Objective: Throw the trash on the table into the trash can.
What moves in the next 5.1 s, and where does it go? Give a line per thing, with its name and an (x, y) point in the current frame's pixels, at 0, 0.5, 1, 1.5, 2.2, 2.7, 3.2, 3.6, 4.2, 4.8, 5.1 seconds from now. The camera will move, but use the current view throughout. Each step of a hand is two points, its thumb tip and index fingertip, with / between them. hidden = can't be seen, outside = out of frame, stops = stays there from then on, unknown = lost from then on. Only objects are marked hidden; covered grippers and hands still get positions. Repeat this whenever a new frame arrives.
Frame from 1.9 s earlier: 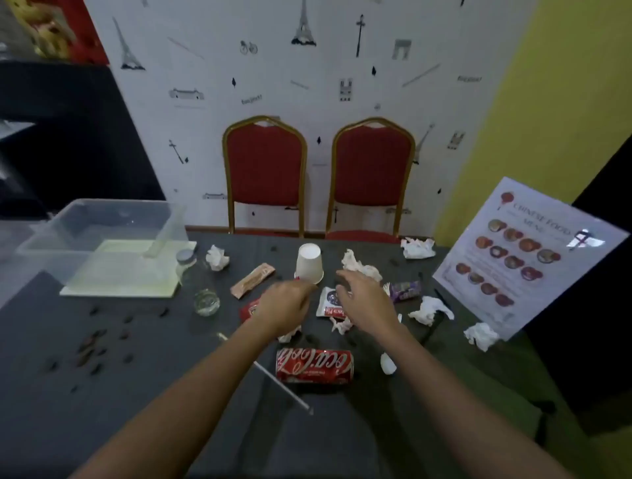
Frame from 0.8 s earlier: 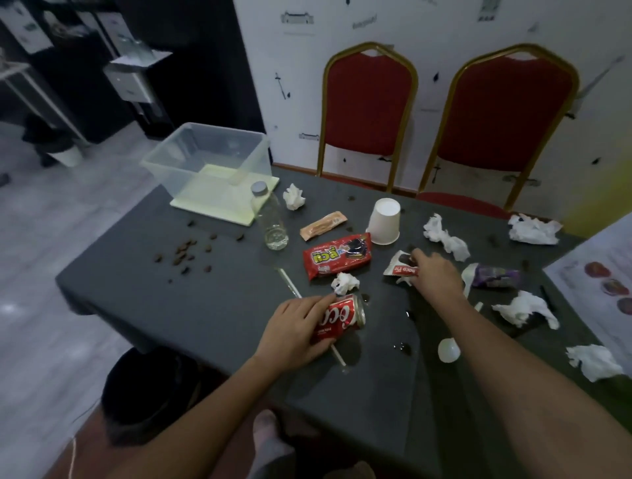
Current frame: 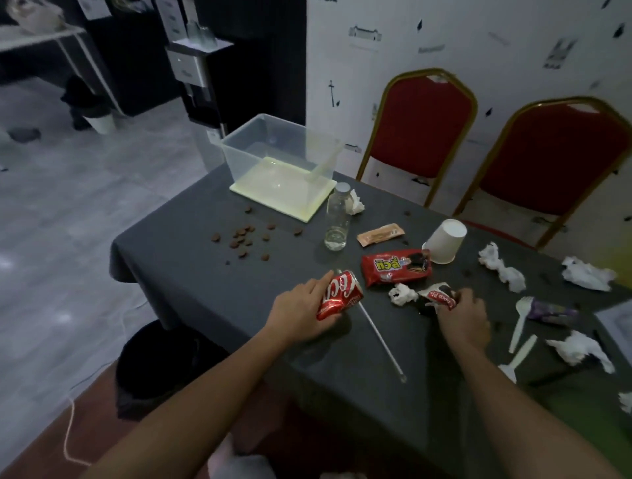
red Coca-Cola can: (337, 295) (349, 312) (331, 300) (148, 363) (183, 366) stops
small crumpled white tissue: (402, 294) (402, 294) (391, 288) (158, 306) hidden hidden hidden hidden hidden hidden hidden
Choco Pie packet: (439, 296) (444, 304) (449, 312) stops
white straw: (375, 331) (375, 331) (375, 331) (375, 331) (375, 331) (375, 331) (375, 331) (375, 331) (382, 314) (479, 293) (506, 274)
white plastic spoon: (517, 359) (517, 359) (517, 359) (517, 359) (517, 359) (517, 359) (517, 359) (517, 359) (517, 359) (517, 359) (526, 376)
left hand: (342, 311)/(329, 261) (355, 327)/(352, 280) (334, 313)/(327, 268) (110, 325)/(119, 342) (125, 361)/(128, 363) (126, 305)/(128, 293) (305, 296)/(312, 281) (363, 314)/(378, 302) (376, 310)/(378, 308) (470, 299)/(477, 297) (512, 281)/(510, 283)
right hand: (440, 307)/(458, 296) (426, 318)/(417, 288) (407, 295)/(406, 287) (164, 313)/(162, 311) (147, 344)/(154, 345) (148, 284)/(147, 270) (345, 294)/(346, 273) (423, 322)/(426, 308) (502, 349)/(504, 343) (514, 337)/(540, 342) (512, 338)/(529, 341)

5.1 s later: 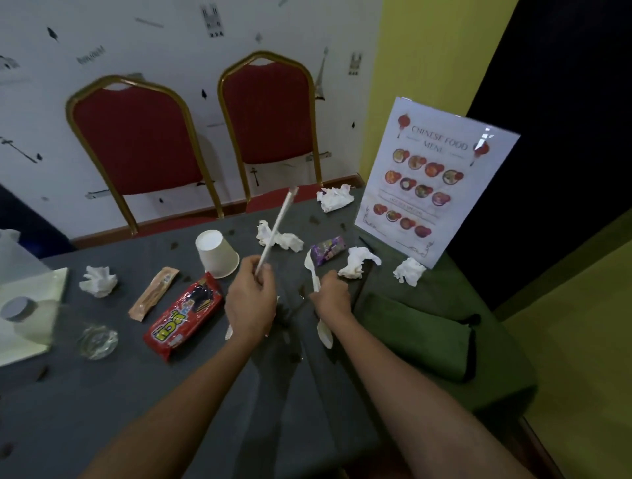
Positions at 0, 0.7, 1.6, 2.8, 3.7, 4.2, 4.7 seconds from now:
white straw: (264, 257) (367, 259) (49, 256) outside hidden hidden hidden
white plastic fork: (313, 272) (415, 257) (99, 172) outside hidden hidden hidden
white plastic spoon: (325, 332) hidden hidden outside hidden hidden hidden
curled white tissue: (358, 262) (364, 254) (79, 282) outside hidden hidden hidden
crumpled white tissue: (409, 271) (410, 269) (142, 202) outside hidden hidden hidden
left hand: (265, 265)/(268, 266) (361, 269)/(360, 261) (80, 288)/(73, 297) outside outside outside (20, 459)/outside
right hand: (313, 294)/(326, 283) (429, 264)/(433, 267) (133, 209)/(146, 211) outside outside outside (84, 405)/(78, 365)

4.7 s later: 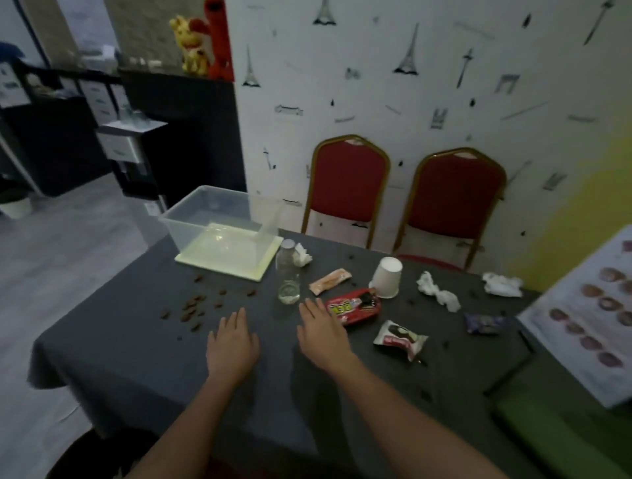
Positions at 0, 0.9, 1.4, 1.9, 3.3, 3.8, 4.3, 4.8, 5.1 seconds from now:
clear plastic bottle: (287, 273) (304, 259) (319, 246) (282, 244) outside (56, 465) hidden hidden hidden
crumpled white tissue: (301, 256) (301, 256) (314, 250) (292, 255) outside hidden hidden hidden hidden
white paper cup: (386, 278) (392, 277) (394, 268) (343, 246) (118, 476) (83, 446) stops
left hand: (255, 328)/(240, 304) (318, 273)/(304, 266) (331, 253)/(316, 262) (302, 255)/(285, 254) outside outside/(44, 478) (100, 385)/(88, 352) (362, 296)/(358, 274) (437, 305)/(440, 284)
right hand: (300, 321)/(303, 296) (385, 276)/(409, 258) (387, 263)/(411, 248) (340, 240)/(357, 226) (122, 477)/(128, 452) (86, 455)/(92, 429) (125, 358)/(131, 323) (405, 309)/(420, 288) (504, 332)/(519, 320)

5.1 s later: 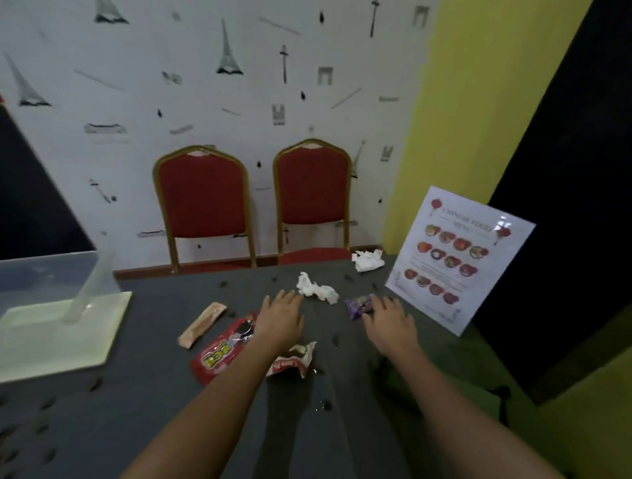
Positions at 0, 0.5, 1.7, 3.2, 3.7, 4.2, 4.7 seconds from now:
long twisted white tissue: (317, 288) (325, 290) hidden outside outside hidden hidden
wide crumpled white tissue: (367, 260) (367, 255) (397, 353) outside outside hidden hidden
black bent straw: (384, 325) (384, 325) (417, 316) outside outside hidden hidden
left hand: (302, 312)/(301, 288) (334, 294)/(327, 276) (324, 355)/(332, 350) outside outside outside outside
right hand: (364, 312)/(374, 294) (365, 267)/(363, 255) (405, 340)/(407, 343) outside outside outside outside

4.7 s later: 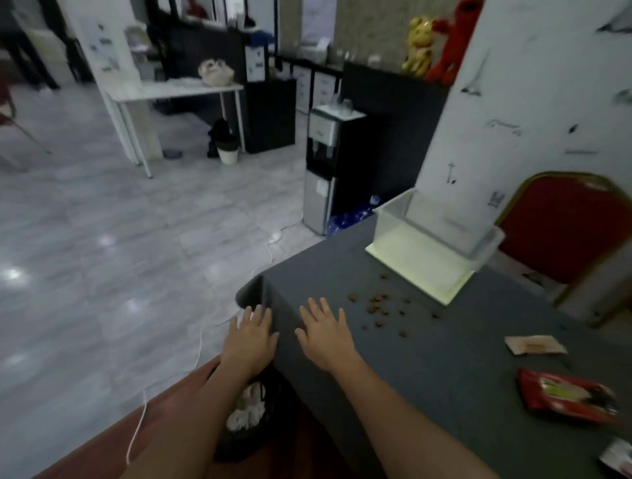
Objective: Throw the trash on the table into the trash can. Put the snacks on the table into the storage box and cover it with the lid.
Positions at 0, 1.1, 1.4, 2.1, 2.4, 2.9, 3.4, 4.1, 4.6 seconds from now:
clear plastic storage box: (434, 242) (450, 225) (446, 226) (511, 318) (520, 387) (505, 399) (516, 401) stops
red cookie pack: (567, 395) (567, 395) (567, 395) (567, 395) (567, 395) (567, 395) (567, 395) (580, 396) (604, 317)
left hand: (278, 326)/(268, 302) (414, 209)/(403, 192) (414, 198)/(398, 194) (447, 232)/(439, 258) (447, 296)/(435, 306) (433, 315)/(416, 314) (447, 329)/(450, 286) (447, 325)/(449, 284) (449, 319)/(458, 287)
right hand: (299, 325)/(304, 300) (510, 234)/(524, 242) (504, 226)/(495, 235) outside/(603, 329) outside/(608, 401) outside/(600, 424) (600, 426)/(610, 379) (559, 404)/(561, 370) (588, 303)/(581, 281)

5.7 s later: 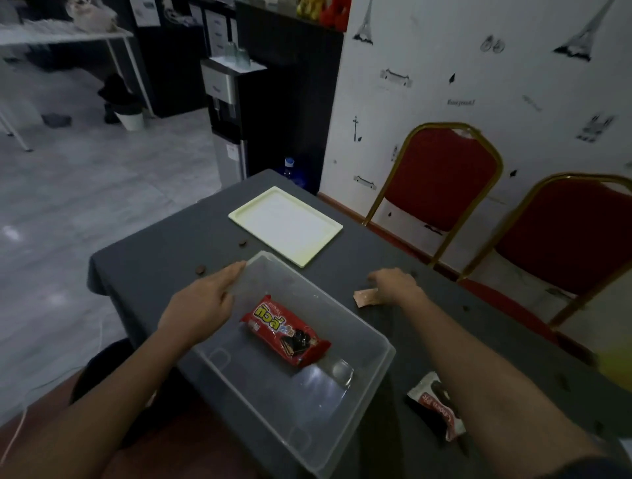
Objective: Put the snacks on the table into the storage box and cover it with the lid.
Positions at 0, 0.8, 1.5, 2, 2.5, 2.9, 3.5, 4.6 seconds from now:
Choco Pie packet: (436, 405) (436, 405) (436, 405) (436, 405) (436, 405) (436, 405) (442, 380) (312, 370)
tan snack bar: (369, 296) (358, 263) (247, 362) (233, 350) (251, 358) stops
left hand: (228, 286)/(244, 253) (231, 287)/(245, 255) (234, 292)/(244, 258) (238, 289)/(242, 258) (238, 290)/(242, 258) (321, 312)/(326, 275) (361, 341)/(370, 301) (298, 295)/(310, 262)
right hand: (378, 289)/(369, 281) (351, 239)/(341, 236) (240, 349)/(239, 348) (260, 376)/(236, 347) (257, 370)/(239, 338) (428, 335)/(416, 324) (438, 385)/(451, 367) (327, 379)/(333, 366)

